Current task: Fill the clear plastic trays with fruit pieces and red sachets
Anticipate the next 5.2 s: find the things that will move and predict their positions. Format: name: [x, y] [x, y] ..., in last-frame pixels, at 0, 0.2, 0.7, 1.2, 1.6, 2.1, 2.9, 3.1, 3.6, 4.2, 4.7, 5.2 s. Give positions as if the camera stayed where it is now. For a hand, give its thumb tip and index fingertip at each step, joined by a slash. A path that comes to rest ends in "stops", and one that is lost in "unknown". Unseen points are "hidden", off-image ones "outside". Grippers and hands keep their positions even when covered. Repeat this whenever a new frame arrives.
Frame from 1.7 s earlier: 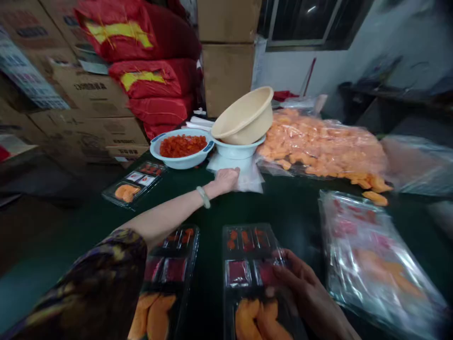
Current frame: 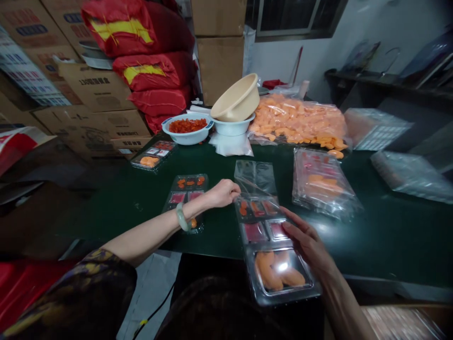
clear tray with fruit and red sachets: [270, 247] [272, 248] [252, 232] [248, 203] [240, 190] [246, 203] [244, 193] [254, 177] [325, 170] [323, 175] stops
clear tray with fruit and red sachets: [186, 198] [186, 198] [186, 198] [186, 198] [186, 198] [186, 198] [186, 198] [186, 198] [186, 198] [187, 204] [185, 203] [233, 201]
clear plastic bag: [256, 181] [256, 184] [243, 185] [244, 183] [238, 182] [247, 195] [242, 195] [255, 183] [324, 175] stops
left hand: [237, 195]/[237, 201] [234, 198]/[242, 199] [227, 217]/[236, 210] [226, 218]/[237, 210] [222, 214]/[232, 205] [220, 237]/[235, 219] [247, 198]/[249, 204] [262, 195]/[263, 195] [327, 183]/[329, 182] [191, 198]/[183, 183] [186, 206]/[184, 191] [218, 168]/[218, 167]
right hand: [282, 223]/[280, 208] [284, 225]/[282, 211] [269, 223]/[272, 211] [253, 230]/[255, 216] [245, 212]/[252, 202] [245, 227]/[246, 223] [256, 214]/[255, 219] [301, 201]/[293, 203] [363, 193]/[345, 182] [255, 212]/[252, 201] [196, 192]/[200, 196] [240, 184]/[249, 185]

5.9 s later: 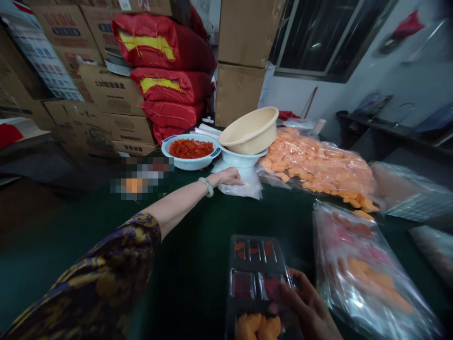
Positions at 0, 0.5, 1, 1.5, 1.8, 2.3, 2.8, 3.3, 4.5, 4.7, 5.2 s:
clear tray with fruit and red sachets: [259, 295] [258, 324] outside outside outside outside outside [230, 274] [183, 266] [182, 273] outside
clear plastic bag: [242, 184] [253, 206] [242, 316] [252, 339] [260, 305] [258, 321] [238, 299] [229, 285] [177, 286] [169, 300] hidden
left hand: [244, 185]/[233, 186] [246, 207]/[240, 212] [238, 274]/[231, 272] [234, 286]/[234, 284] [223, 267]/[218, 272] [217, 286]/[232, 272] [202, 293]/[222, 270] [192, 290]/[222, 266] [161, 322]/[171, 285] [159, 269]/[158, 261] [221, 292]/[214, 264]
right hand: [285, 281]/[283, 278] [283, 293]/[273, 273] outside/[279, 321] outside/[277, 304] outside/[281, 303] outside/[286, 308] outside/[265, 310] [236, 294]/[244, 281] [190, 272]/[190, 275] [186, 276]/[190, 287] outside

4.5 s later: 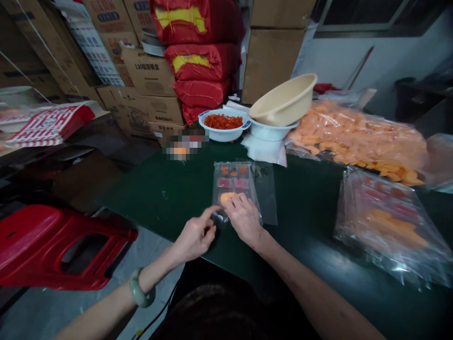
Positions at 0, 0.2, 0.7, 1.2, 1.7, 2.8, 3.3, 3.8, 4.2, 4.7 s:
clear tray with fruit and red sachets: [234, 187] [237, 186] [294, 187] [450, 225] [404, 220] stops
clear tray with fruit and red-and-white sachets: [185, 145] [185, 145] [185, 145] [185, 145] [185, 145] [189, 195] [214, 198] [335, 301] [301, 296] [280, 293]
clear plastic bag: [235, 191] [235, 189] [293, 196] [452, 235] [404, 224] stops
clear plastic bag: [263, 193] [263, 193] [263, 193] [263, 193] [263, 193] [263, 193] [263, 193] [257, 188] [256, 187] [247, 191]
left hand: [215, 226]/[219, 209] [213, 194]/[208, 195] [263, 200]/[253, 192] [423, 212]/[385, 203] [215, 162]/[209, 155] [189, 198]/[184, 186] [199, 198]/[196, 186] [247, 212]/[246, 218] [260, 207]/[245, 210] [257, 211]/[251, 214]
right hand: [230, 206]/[230, 209] [230, 204]/[232, 213] [277, 229]/[273, 236] outside/[396, 325] [283, 220]/[280, 212] [196, 187]/[199, 189] [220, 187]/[232, 179] [350, 279]/[349, 260] [307, 263]/[293, 246] [287, 260]/[277, 244]

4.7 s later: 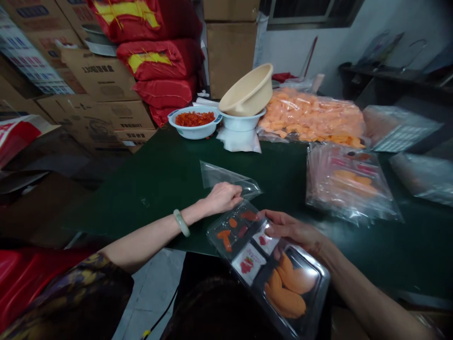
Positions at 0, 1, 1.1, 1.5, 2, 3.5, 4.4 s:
clear tray with fruit and red-and-white sachets: [268, 263] [273, 250] [274, 249] [275, 250] [254, 239] [230, 192] [212, 187]
clear plastic bag: [228, 181] [225, 187] [231, 185] [247, 182] [237, 190] [229, 187] [214, 191]
left hand: [240, 198]/[235, 202] [246, 212]/[240, 215] [241, 205]/[240, 210] [232, 200]/[229, 208] [225, 216]/[225, 224] [215, 218]/[219, 225] [201, 205]/[201, 212]
right hand: [268, 232]/[260, 222] [274, 226]/[265, 203] [276, 225]/[266, 204] [282, 226]/[276, 204] [264, 218]/[270, 205] [242, 215]/[244, 203] [224, 204]/[222, 206]

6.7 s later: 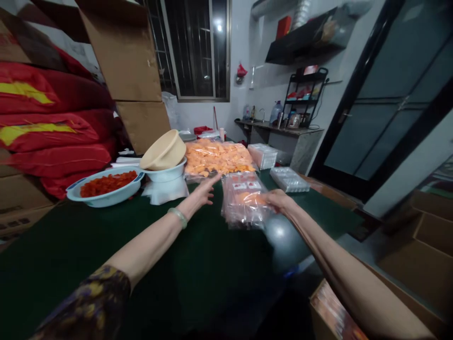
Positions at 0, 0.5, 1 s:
clear tray with fruit and red-and-white sachets: [245, 192] [240, 198] [235, 205]
clear plastic bag: [245, 197] [242, 202] [239, 207]
stack of bagged fruit trays: [244, 204] [241, 209] [238, 214]

